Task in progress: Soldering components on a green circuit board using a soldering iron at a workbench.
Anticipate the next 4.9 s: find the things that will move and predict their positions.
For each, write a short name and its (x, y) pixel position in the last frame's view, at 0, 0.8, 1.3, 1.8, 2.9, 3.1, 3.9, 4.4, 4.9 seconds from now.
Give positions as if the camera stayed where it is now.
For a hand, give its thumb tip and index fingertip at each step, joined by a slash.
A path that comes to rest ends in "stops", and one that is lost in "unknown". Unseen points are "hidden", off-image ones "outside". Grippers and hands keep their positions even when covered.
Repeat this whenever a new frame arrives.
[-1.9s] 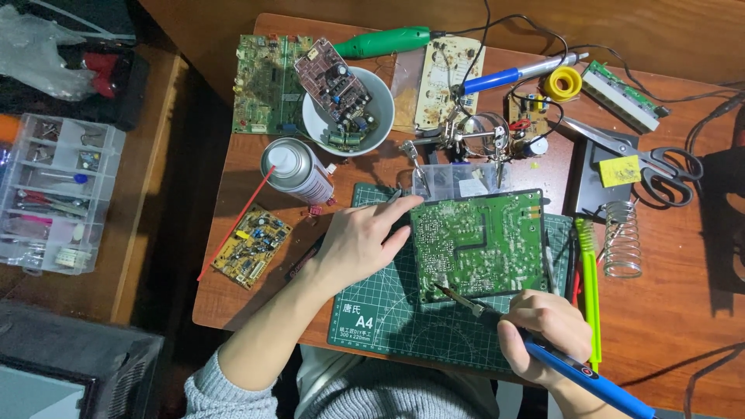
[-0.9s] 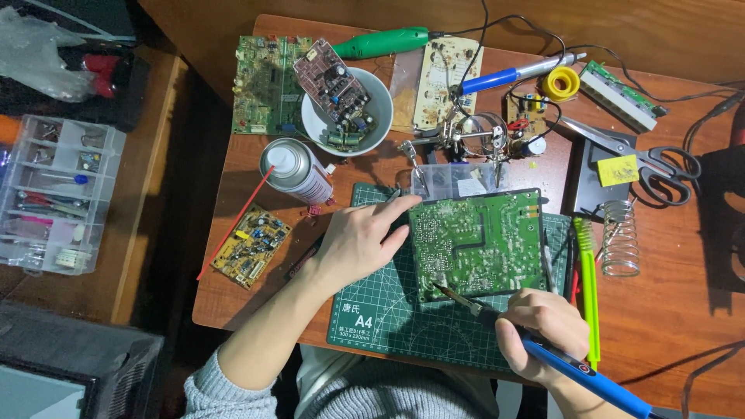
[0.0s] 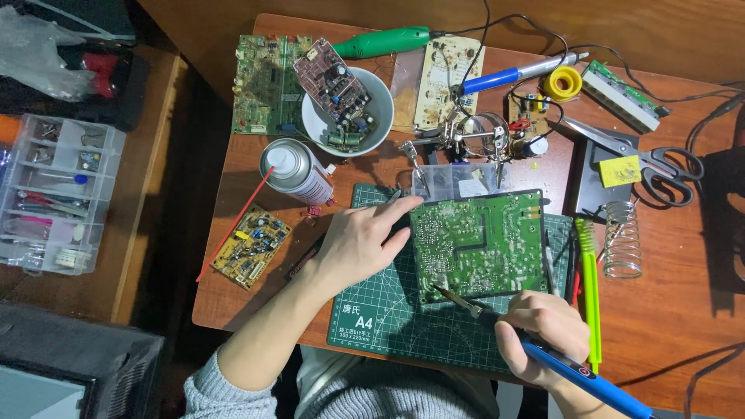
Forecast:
blue soldering iron with black grip: (539, 351) (541, 353) (541, 351) (541, 352) (558, 353) (556, 358) (538, 361) stops
left hand: (407, 226)/(419, 199) (406, 224)/(418, 199) (406, 225)/(419, 199) (405, 224)/(418, 200) (406, 223)/(417, 198) (404, 218)/(417, 199) (423, 236)/(424, 194) (428, 248)/(432, 205) (430, 251)/(434, 211)
right hand: (498, 320)/(504, 331) (501, 320)/(506, 332) (500, 321)/(505, 331) (500, 321)/(505, 330) (530, 320)/(531, 331) (522, 327)/(525, 340) (506, 336)/(505, 345) stops

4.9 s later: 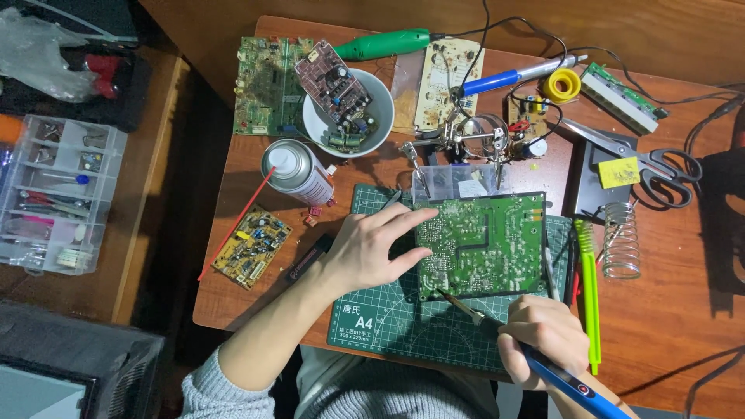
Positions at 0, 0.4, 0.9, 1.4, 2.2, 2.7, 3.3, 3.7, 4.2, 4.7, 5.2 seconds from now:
right hand: (503, 333)/(503, 342) (495, 332)/(496, 341) (492, 335)/(492, 332) (491, 330)/(493, 332) (486, 329)/(490, 329) (485, 328)/(489, 326) (501, 327)/(502, 327) (503, 325)/(503, 326) (497, 325)/(498, 328) stops

